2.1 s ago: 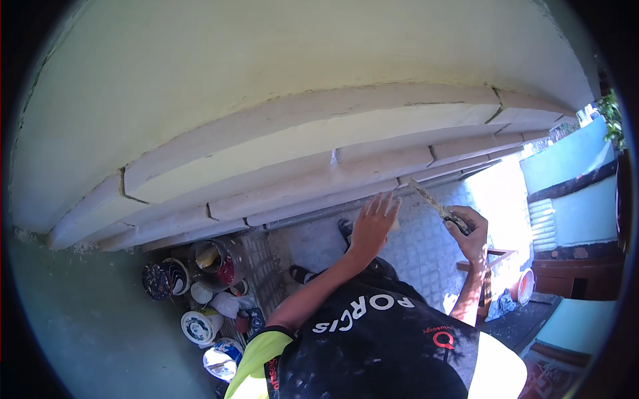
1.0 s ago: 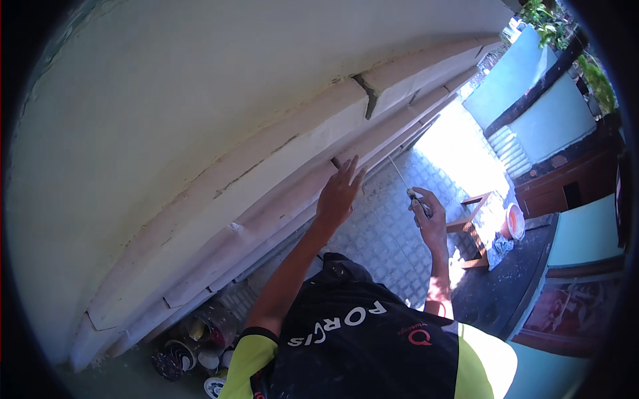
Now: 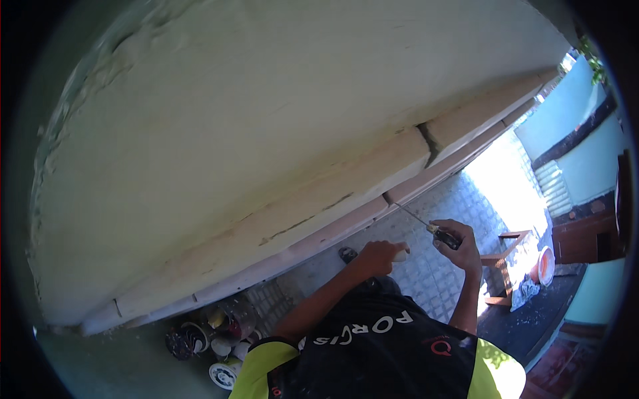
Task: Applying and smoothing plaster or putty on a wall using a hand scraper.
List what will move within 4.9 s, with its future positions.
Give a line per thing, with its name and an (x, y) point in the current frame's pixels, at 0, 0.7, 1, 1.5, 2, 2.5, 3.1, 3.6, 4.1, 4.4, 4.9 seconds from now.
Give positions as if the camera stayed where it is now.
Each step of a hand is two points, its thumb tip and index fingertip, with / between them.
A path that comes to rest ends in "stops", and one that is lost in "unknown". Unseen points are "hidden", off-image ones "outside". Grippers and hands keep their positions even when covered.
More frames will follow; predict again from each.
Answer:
metal putty scraper with black handle: (430, 227) (222, 295) (254, 322) (305, 299) (306, 303) (312, 306) (314, 293) (302, 262) (293, 249) stops
pale rolled sandpaper tube: (400, 255) (262, 351) (230, 357) (192, 303) (205, 304) (224, 303) (223, 305) (238, 314) (243, 327) (239, 330) (235, 333)
left hand: (387, 262)/(406, 251) (270, 347)/(256, 336) (234, 351)/(213, 344) (193, 306)/(171, 299) (210, 305)/(191, 293) (221, 308)/(200, 295) (227, 309)/(200, 292) (243, 316)/(210, 304) (246, 327)/(217, 314) (241, 330)/(216, 316) (238, 331)/(214, 315)
right hand: (435, 242)/(433, 223) (235, 302)/(230, 293) (262, 326)/(257, 316) (311, 306)/(311, 295) (311, 308)/(313, 295) (318, 313)/(321, 301) (321, 307)/(315, 283) (305, 284)/(308, 266) (297, 263)/(300, 252) (294, 263)/(299, 257) (290, 258)/(298, 254)

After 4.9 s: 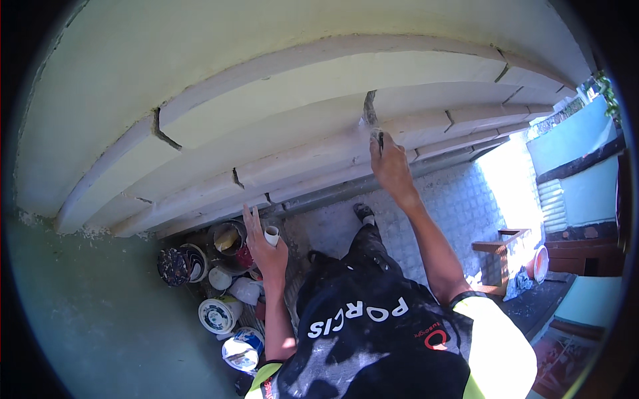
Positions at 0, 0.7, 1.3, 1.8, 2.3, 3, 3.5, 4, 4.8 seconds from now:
metal putty scraper with black handle: (376, 132) (376, 135) (390, 135) (398, 126) (408, 150) (462, 102) (465, 98) (513, 116) (236, 79)
pale rolled sandpaper tube: (272, 235) (265, 249) (271, 237) (292, 212) (309, 184) (227, 156) (364, 106) (347, 115) (239, 285)
left hand: (272, 236)/(253, 207) (268, 251)/(249, 224) (274, 237)/(257, 212) (292, 210)/(278, 185) (299, 181)/(287, 157) (217, 151)/(195, 100) (340, 96)/(354, 48) (327, 110)/(325, 63) (246, 289)/(223, 270)
right hand: (373, 138)/(378, 139) (371, 148)/(377, 147) (386, 147)/(394, 147) (398, 137)/(406, 136) (422, 167)/(428, 163) (470, 132)/(479, 111) (470, 128)/(477, 109) (516, 137)/(510, 108) (246, 57)/(279, 20)

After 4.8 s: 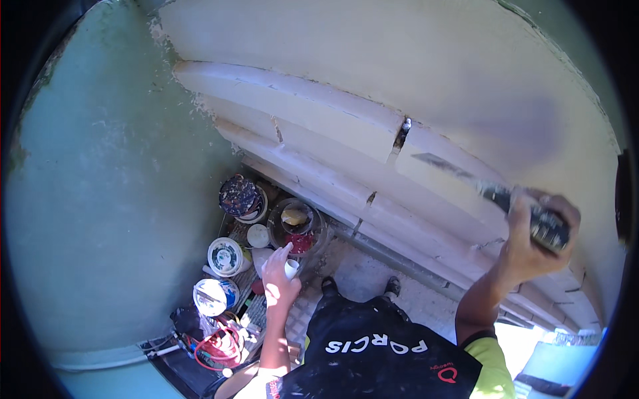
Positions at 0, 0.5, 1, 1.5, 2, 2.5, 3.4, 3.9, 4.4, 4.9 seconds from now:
metal putty scraper with black handle: (494, 194) (443, 73) (445, 81) (446, 110) (387, 68) (510, 196) (534, 289) (534, 268) (526, 272) (510, 274)
pale rolled sandpaper tube: (290, 268) (265, 269) (256, 271) (259, 274) (257, 273) (272, 265) (401, 179) (368, 162) (304, 147) (203, 84)
left hand: (291, 275)/(290, 247) (268, 275)/(266, 250) (258, 275)/(256, 252) (260, 277)/(258, 255) (258, 278)/(256, 255) (277, 269)/(270, 242) (376, 182)/(400, 119) (347, 173)/(375, 119) (296, 133)/(314, 102) (195, 100)/(201, 61)
right hand: (514, 195)/(541, 196) (462, 21)/(495, 33) (458, 19)/(490, 30) (434, 24)/(463, 35) (380, 5)/(412, 15) (559, 200)/(576, 237) (562, 319)/(555, 317) (567, 287)/(561, 286) (563, 287)/(557, 287) (533, 299)/(522, 304)

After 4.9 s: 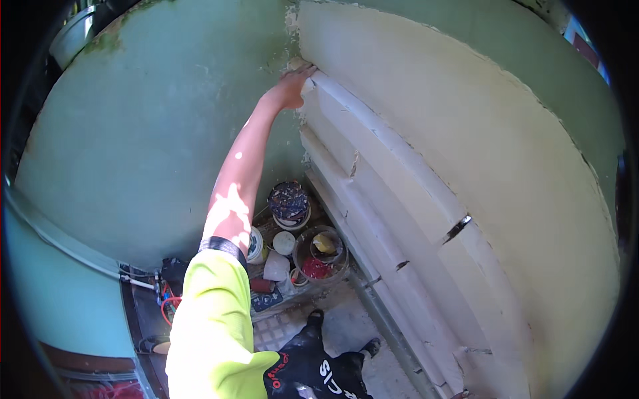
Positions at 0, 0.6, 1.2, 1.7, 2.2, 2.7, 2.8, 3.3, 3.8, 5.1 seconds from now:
metal putty scraper with black handle: (483, 381) (464, 374) (497, 393) outside (391, 303) (362, 287) (369, 290) (335, 278) (307, 314) (400, 321)
pale rolled sandpaper tube: (307, 87) (385, 174) (425, 233) (430, 371) (379, 327) (357, 318) (362, 322) (406, 321) (419, 309) (451, 369)
left hand: (293, 98)/(314, 66) (360, 170)/(396, 139) (415, 232)/(448, 204) (434, 383)/(443, 360) (385, 337)/(388, 322) (363, 322)/(367, 310) (363, 322)/(370, 308) (342, 300)/(340, 296) (320, 321)/(321, 295) (388, 314)/(417, 311)

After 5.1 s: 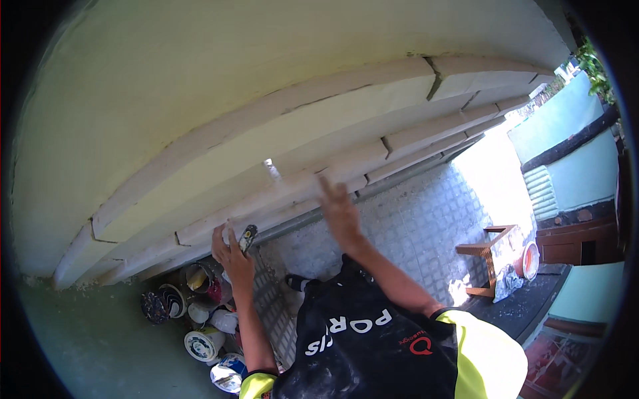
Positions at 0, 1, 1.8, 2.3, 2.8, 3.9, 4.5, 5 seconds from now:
metal putty scraper with black handle: (245, 242) (233, 233) (359, 218) (392, 180) (411, 166) (476, 159) (493, 132) (493, 130)
pale rolled sandpaper tube: (326, 185) (390, 152) (420, 140) (445, 135) (470, 130) (517, 107) stops
left hand: (237, 252)/(232, 226) (235, 241)/(223, 217) (363, 214)/(372, 207) (398, 178)/(400, 172) (414, 156)/(409, 159) (473, 152)/(478, 145) (486, 130)/(491, 113) (487, 127)/(491, 111)
right hand: (336, 190)/(336, 171) (404, 158)/(405, 142) (424, 149)/(421, 136) (446, 140)/(448, 127) (471, 138)/(472, 128) (512, 110)/(513, 103) (514, 108)/(515, 102) (516, 108)/(518, 101)

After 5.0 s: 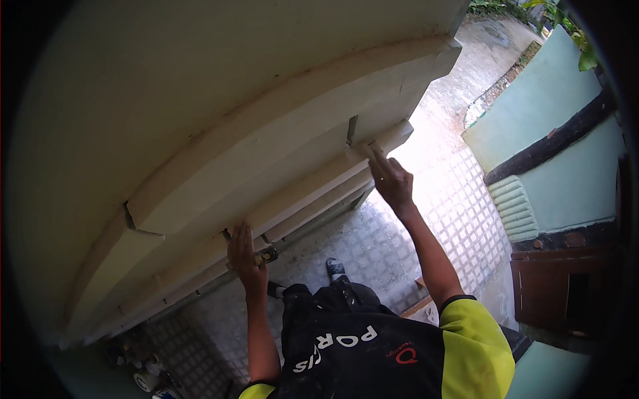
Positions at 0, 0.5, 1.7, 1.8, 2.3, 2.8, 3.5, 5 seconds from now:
metal putty scraper with black handle: (260, 257) (261, 254) (272, 288) (271, 290) (269, 293) (253, 301) (227, 267) (226, 264)
pale rolled sandpaper tube: (374, 156) (413, 138) (278, 237) (287, 232) (391, 174) (414, 182) (341, 198) (400, 166)
left hand: (257, 250)/(249, 227) (257, 249)/(254, 224) (277, 289)/(276, 281) (276, 292)/(275, 284) (271, 293)/(273, 287) (250, 294)/(253, 287) (222, 264)/(207, 246) (220, 259)/(205, 246)
right hand: (376, 162)/(379, 147) (396, 149)/(402, 135) (288, 247)/(278, 232) (299, 241)/(287, 227) (383, 182)/(385, 168) (400, 186)/(407, 173) (334, 209)/(338, 191) (396, 178)/(403, 167)

